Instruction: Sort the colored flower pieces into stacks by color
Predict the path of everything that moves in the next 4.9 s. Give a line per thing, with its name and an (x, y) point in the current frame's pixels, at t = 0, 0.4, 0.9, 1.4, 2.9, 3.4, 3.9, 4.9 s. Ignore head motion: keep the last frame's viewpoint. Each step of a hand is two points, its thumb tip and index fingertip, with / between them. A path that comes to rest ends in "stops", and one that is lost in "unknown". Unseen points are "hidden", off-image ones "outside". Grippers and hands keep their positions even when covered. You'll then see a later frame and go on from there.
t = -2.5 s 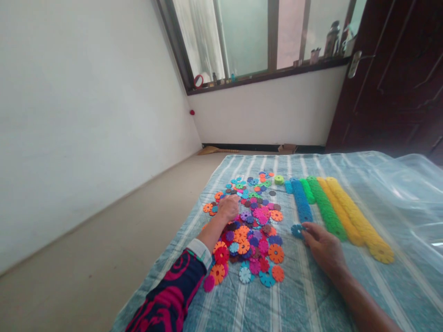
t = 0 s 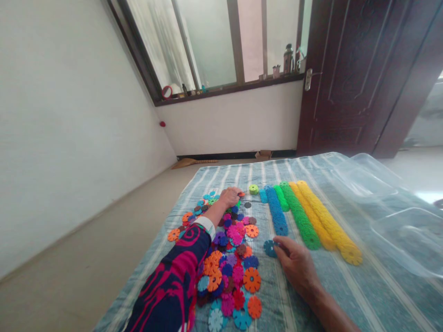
turquoise flower piece: (270, 247) (270, 248) (264, 254) (263, 260) stops
blue flower piece: hidden hidden hidden (259, 246) (285, 232) (283, 235) (283, 235) hidden
blue flower piece: hidden hidden hidden hidden hidden (251, 261) (263, 246) (286, 234)
left hand: (237, 198)/(242, 196) (222, 201)/(224, 195) (219, 213)/(218, 208) (253, 246)/(255, 238) (243, 256)/(246, 247) (246, 258)/(247, 247) (252, 257)/(250, 247) (243, 254)/(247, 251)
right hand: (276, 246)/(270, 240) (277, 246)/(271, 240) (270, 253)/(263, 247) (267, 249)/(263, 241) (291, 232)/(289, 222) (258, 263)/(256, 262) (269, 247)/(269, 250) (292, 234)/(292, 230)

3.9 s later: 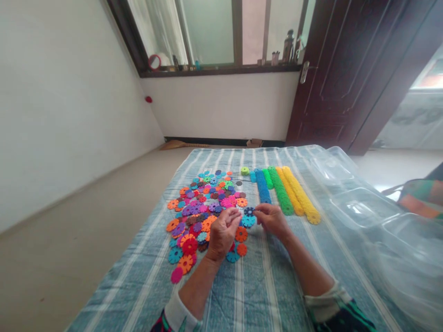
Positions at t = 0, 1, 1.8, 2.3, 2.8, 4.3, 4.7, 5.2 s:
blue flower piece: (249, 211) (267, 206) (265, 206) (265, 206) hidden hidden hidden hidden
blue flower piece: hidden hidden hidden hidden (255, 206) (266, 204) stops
left hand: (240, 218)/(239, 212) (233, 216)/(237, 215) (212, 186)/(215, 186) (210, 185)/(214, 181) (252, 205)/(255, 202) (234, 203)/(236, 207) (227, 196)/(228, 190) (217, 192)/(215, 195)
right hand: (253, 212)/(253, 215) (272, 207)/(272, 204) (269, 207)/(268, 208) (270, 206)/(268, 207) (260, 206)/(258, 207) (263, 211)/(261, 211) stops

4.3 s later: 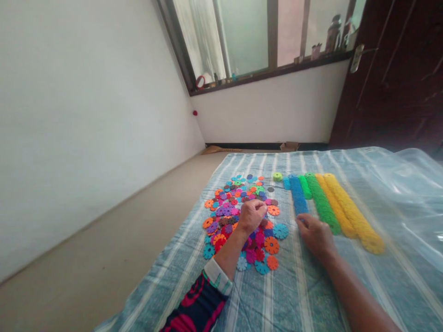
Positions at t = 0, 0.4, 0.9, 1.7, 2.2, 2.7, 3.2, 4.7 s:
green flower piece: hidden hidden hidden hidden (281, 229) (334, 221) (333, 222) hidden
left hand: (265, 207)/(268, 211) (258, 199)/(259, 192) (249, 193)/(247, 196) (250, 195)/(253, 195) (276, 222)/(277, 221) (271, 222)/(274, 225) (271, 222)/(274, 226) (260, 190)/(256, 187)
right hand: (298, 220)/(295, 220) (298, 220)/(295, 218) (297, 219)/(295, 218) (296, 216)/(292, 217) (281, 224)/(278, 225) (341, 218)/(337, 221) (337, 220)/(333, 220) (298, 228)/(298, 229)

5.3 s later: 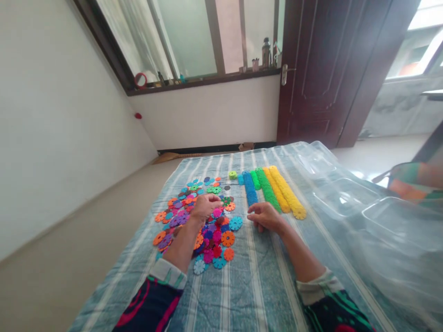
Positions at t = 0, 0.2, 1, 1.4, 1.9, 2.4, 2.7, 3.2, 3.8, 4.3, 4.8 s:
green flower piece: (226, 200) (244, 211) (275, 209) (276, 214) (273, 215) (273, 215) hidden hidden hidden hidden hidden
green flower piece: hidden hidden hidden hidden hidden (205, 195) (237, 210) (267, 205) (275, 213) (275, 215) hidden
left hand: (223, 203)/(221, 203) (241, 214)/(239, 215) (231, 206)/(232, 207) (201, 200)/(203, 200) (215, 198)/(211, 196) (208, 194)/(204, 195) (234, 211)/(231, 210) (227, 208)/(227, 210) (210, 196)/(212, 198) (216, 194)/(214, 194) (234, 205)/(235, 205)
right hand: (248, 218)/(248, 215) (245, 215)/(246, 214) (279, 206)/(278, 209) (278, 210)/(276, 210) (277, 208)/(276, 210) (266, 206)/(266, 208) (243, 214)/(242, 207) (269, 205)/(270, 209) (277, 211)/(276, 211) (276, 212)/(275, 211) (258, 211)/(258, 208)

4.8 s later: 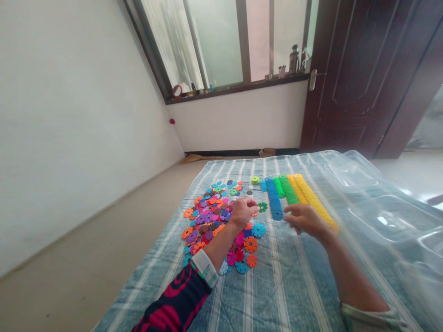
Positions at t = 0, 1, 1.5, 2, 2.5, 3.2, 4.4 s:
green flower piece: (262, 207) (301, 224) (301, 227) (302, 228) hidden hidden hidden
green flower piece: hidden hidden hidden (231, 195) (279, 213) (303, 224) (306, 223)
left hand: (258, 208)/(258, 209) (234, 200)/(236, 203) (233, 193)/(233, 194) (230, 195)/(228, 195) (281, 217)/(276, 218) (293, 230)/(293, 227) (301, 227)/(300, 223)
right hand: (283, 217)/(283, 215) (305, 222)/(303, 223) (301, 220)/(301, 222) (300, 216)/(299, 219) (285, 215)/(284, 213) (307, 222)/(307, 223) (310, 227)/(307, 223)

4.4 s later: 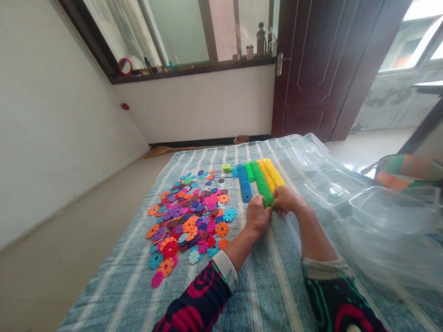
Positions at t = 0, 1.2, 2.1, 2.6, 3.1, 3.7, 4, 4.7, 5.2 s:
green flower piece: hidden hidden hidden hidden hidden hidden hidden (238, 211) (271, 208)
left hand: (268, 209)/(266, 205) (263, 211)/(265, 212) (267, 205)/(266, 203) (266, 208)/(266, 205) (228, 195)/(229, 191) (189, 189)/(191, 190) (188, 191)/(191, 193) (227, 213)/(230, 218) (227, 218)/(229, 223)
right hand: (275, 208)/(272, 205) (275, 207)/(274, 204) (274, 206)/(274, 204) (275, 207)/(273, 205) (251, 210)/(255, 210) (216, 239)/(219, 240) (218, 238)/(219, 239) (242, 210)/(242, 212) (274, 207)/(273, 210)

